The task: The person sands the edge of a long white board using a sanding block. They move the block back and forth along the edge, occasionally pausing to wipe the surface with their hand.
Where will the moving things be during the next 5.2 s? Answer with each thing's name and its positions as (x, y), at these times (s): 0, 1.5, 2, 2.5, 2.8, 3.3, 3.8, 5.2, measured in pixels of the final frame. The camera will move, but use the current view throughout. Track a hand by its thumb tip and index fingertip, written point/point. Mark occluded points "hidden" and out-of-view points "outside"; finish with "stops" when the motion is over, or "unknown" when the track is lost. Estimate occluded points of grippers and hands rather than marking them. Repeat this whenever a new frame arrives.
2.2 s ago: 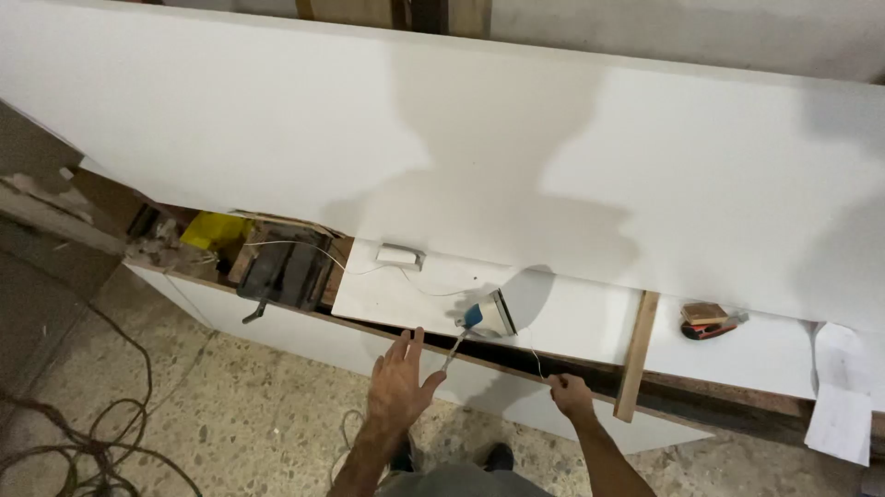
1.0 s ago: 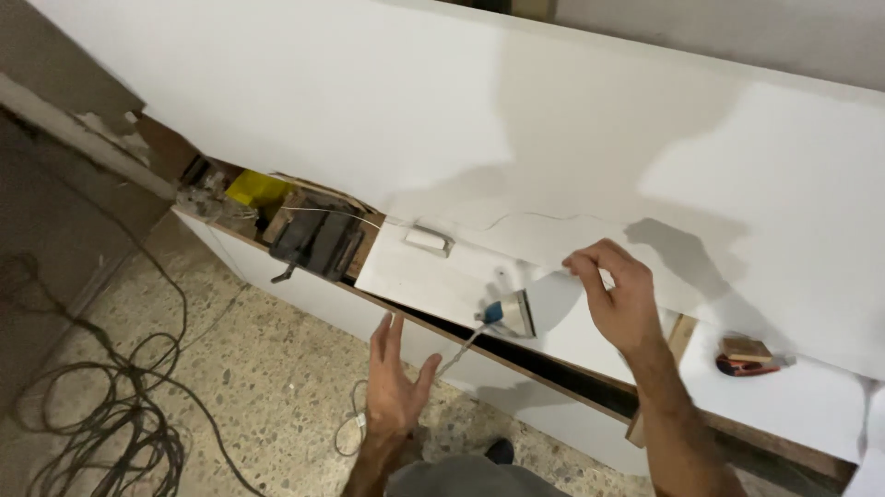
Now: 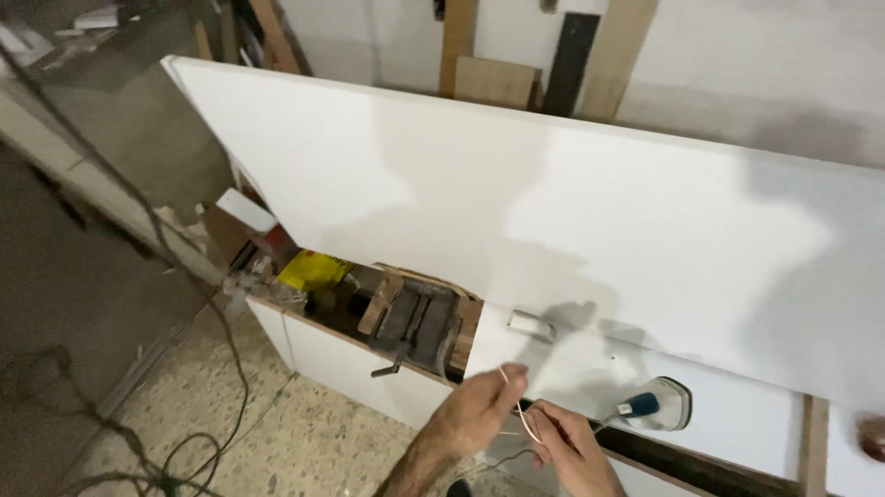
white sanding block: (531, 326) (531, 326) (531, 326) (531, 326) (531, 326) (531, 326) (531, 326) (652, 175)
left hand: (519, 379)/(521, 372) (544, 337)/(516, 336) (504, 107)/(491, 89) (489, 100)/(476, 86) (436, 89)/(420, 72) (364, 77)/(347, 66) (462, 112)/(468, 79) (325, 68)/(317, 60)
right hand: (533, 415)/(526, 438) (883, 206)/outside (609, 120)/(634, 114) (544, 105)/(568, 100) (541, 103)/(567, 94) (468, 85)/(477, 58) (507, 142)/(524, 111) (635, 180)/(667, 143)

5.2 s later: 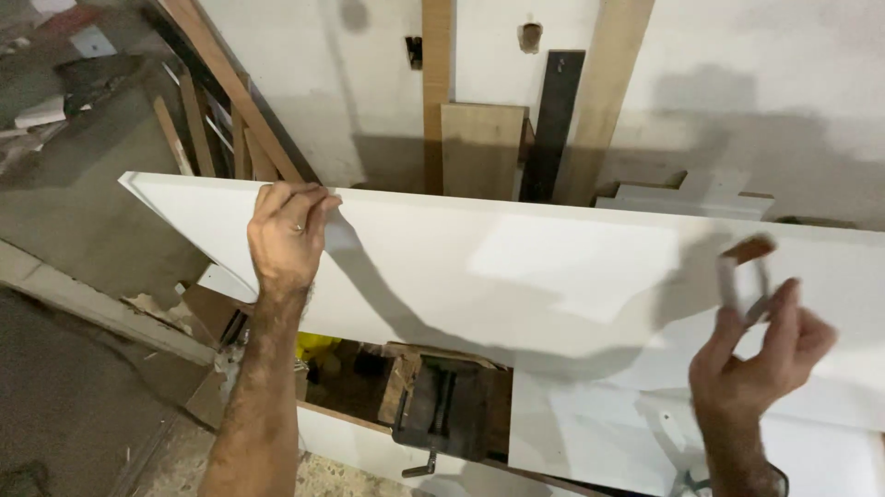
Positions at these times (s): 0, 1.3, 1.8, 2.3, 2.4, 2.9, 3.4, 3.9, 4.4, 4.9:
white sanding block: (747, 280) (434, 197) (375, 211) (395, 213) (436, 201) (439, 203) (377, 236) (606, 349) (544, 298) (449, 227)
left hand: (337, 200)/(327, 192) (313, 206)/(301, 190) (311, 204)/(299, 189) (312, 204)/(300, 190) (312, 206)/(298, 189) (314, 204)/(302, 189) (311, 204)/(298, 184) (500, 252)/(457, 200) (367, 227)/(332, 187) (276, 208)/(252, 180)
right hand: (745, 306)/(795, 274) (411, 216)/(419, 199) (385, 237)/(392, 220) (401, 230)/(406, 224) (430, 232)/(440, 221) (431, 225)/(448, 231) (381, 252)/(391, 240) (587, 381)/(602, 353) (532, 326)/(568, 304) (440, 255)/(457, 223)

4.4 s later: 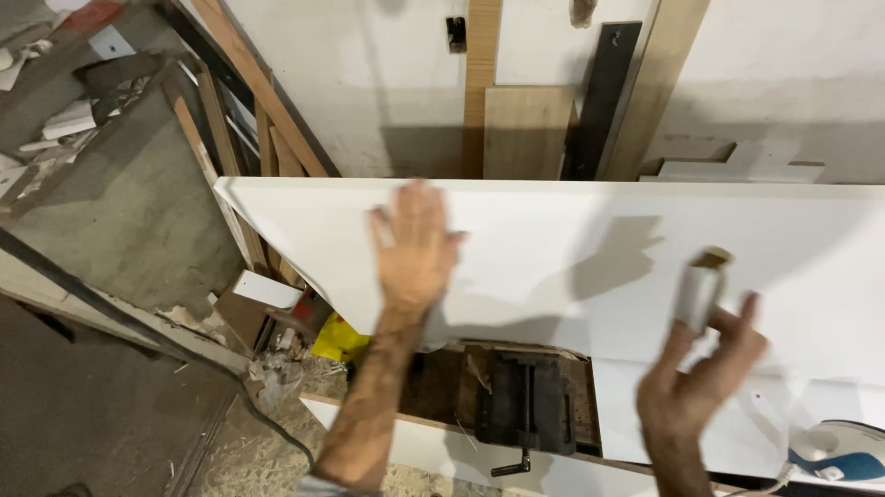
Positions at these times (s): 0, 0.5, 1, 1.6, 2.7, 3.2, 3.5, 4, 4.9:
white sanding block: (700, 290) (592, 221) (458, 194) (474, 152) (348, 203) (375, 190) (361, 198) (351, 208) (429, 364)
left hand: (470, 227)/(438, 187) (374, 213)/(352, 185) (322, 195)/(307, 179) (304, 199)/(298, 193) (296, 194)/(294, 192) (297, 197)/(291, 193) (300, 193)/(294, 188) (298, 194)/(292, 190) (387, 198)/(352, 205)
right hand: (690, 320)/(753, 295) (587, 252)/(623, 216) (457, 220)/(477, 201) (452, 198)/(445, 169) (347, 222)/(359, 209) (374, 215)/(371, 199) (367, 223)/(377, 203) (361, 230)/(359, 218) (435, 395)/(430, 375)

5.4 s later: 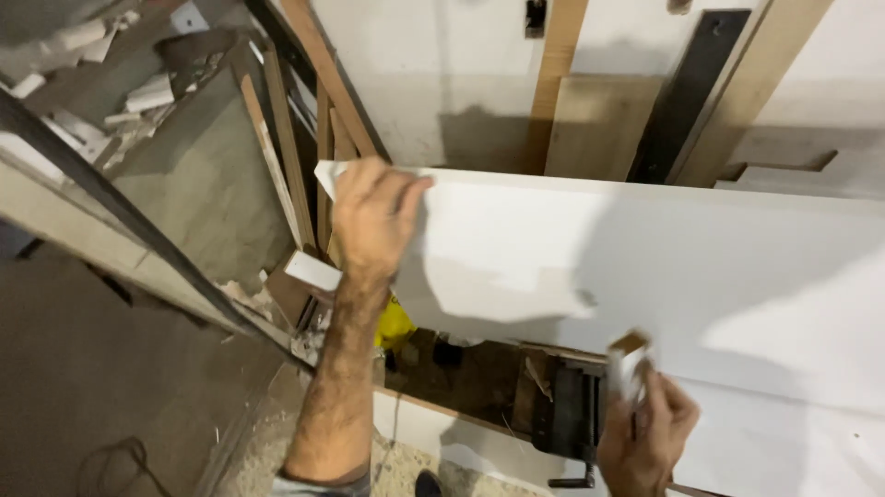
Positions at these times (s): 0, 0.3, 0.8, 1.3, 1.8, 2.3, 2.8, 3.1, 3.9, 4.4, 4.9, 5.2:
white sanding block: (631, 366) (620, 235) (604, 160) (574, 160) (467, 191) (436, 203) (471, 193) (446, 193) (496, 163) (455, 175) (425, 190) (538, 139)
left hand: (433, 178)/(413, 181) (382, 198)/(315, 165) (377, 208)/(368, 188) (377, 209)/(365, 183) (373, 209)/(361, 185) (370, 205)/(358, 184) (372, 209)/(360, 186) (370, 206)/(358, 184) (376, 206)/(364, 180) (371, 205)/(362, 182) stops
right hand: (615, 392)/(645, 365) (606, 269)/(648, 244) (570, 183)/(581, 149) (533, 190)/(542, 161) (467, 205)/(458, 190) (426, 205)/(444, 202) (469, 207)/(466, 194) (438, 197)/(454, 207) (471, 176)/(483, 172) (446, 199)/(444, 179) (424, 198)/(432, 207) (516, 160)/(528, 128)

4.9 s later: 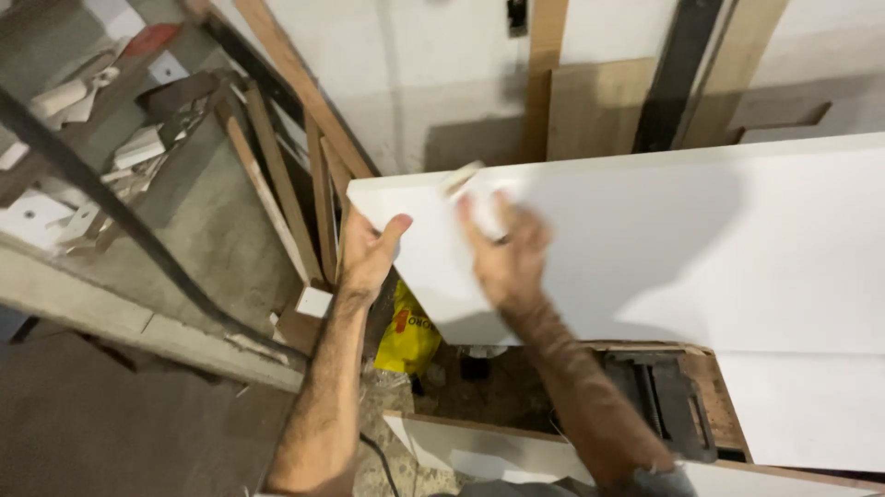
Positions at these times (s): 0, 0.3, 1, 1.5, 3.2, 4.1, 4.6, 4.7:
white sanding block: (474, 196) (607, 125) (451, 258) (586, 362) hidden hidden (666, 418) (665, 415)
left hand: (412, 219)/(394, 198) (412, 221)/(397, 204) (409, 222)/(390, 193) (498, 225)/(462, 185) (533, 245)/(495, 200) (425, 233)/(365, 201) (453, 235)/(402, 205) (456, 233)/(404, 203)
right hand: (474, 204)/(484, 212) (583, 150)/(594, 115) (449, 266)/(461, 248) (583, 388)/(572, 362) unknown

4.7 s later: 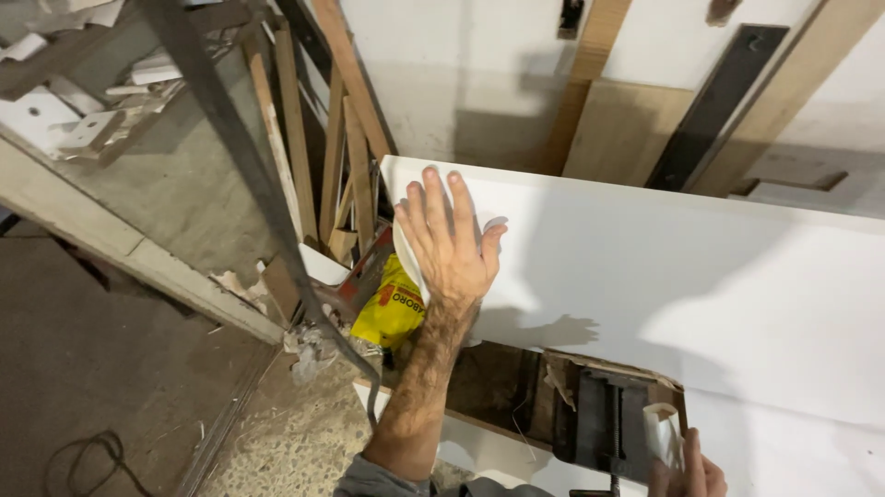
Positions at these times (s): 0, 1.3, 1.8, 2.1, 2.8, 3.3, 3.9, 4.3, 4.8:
white sanding block: (664, 435) (462, 169) (497, 134) (457, 177) (440, 184) (452, 181) (455, 121) (522, 111) (532, 142)
left hand: (502, 218)/(456, 176) (466, 214)/(457, 174) (475, 220)/(465, 182) (457, 207)/(463, 167) (462, 219)/(465, 218) (470, 203)/(471, 153) (476, 220)/(460, 175) (469, 225)/(458, 190) (464, 224)/(458, 188)
right hand: (665, 461)/(696, 431) (449, 193)/(453, 164) (488, 158)/(488, 126) (459, 178)/(465, 198) (440, 202)/(426, 190) (445, 182)/(461, 189) (450, 140)/(440, 115) (522, 144)/(516, 102) (521, 157)/(567, 168)

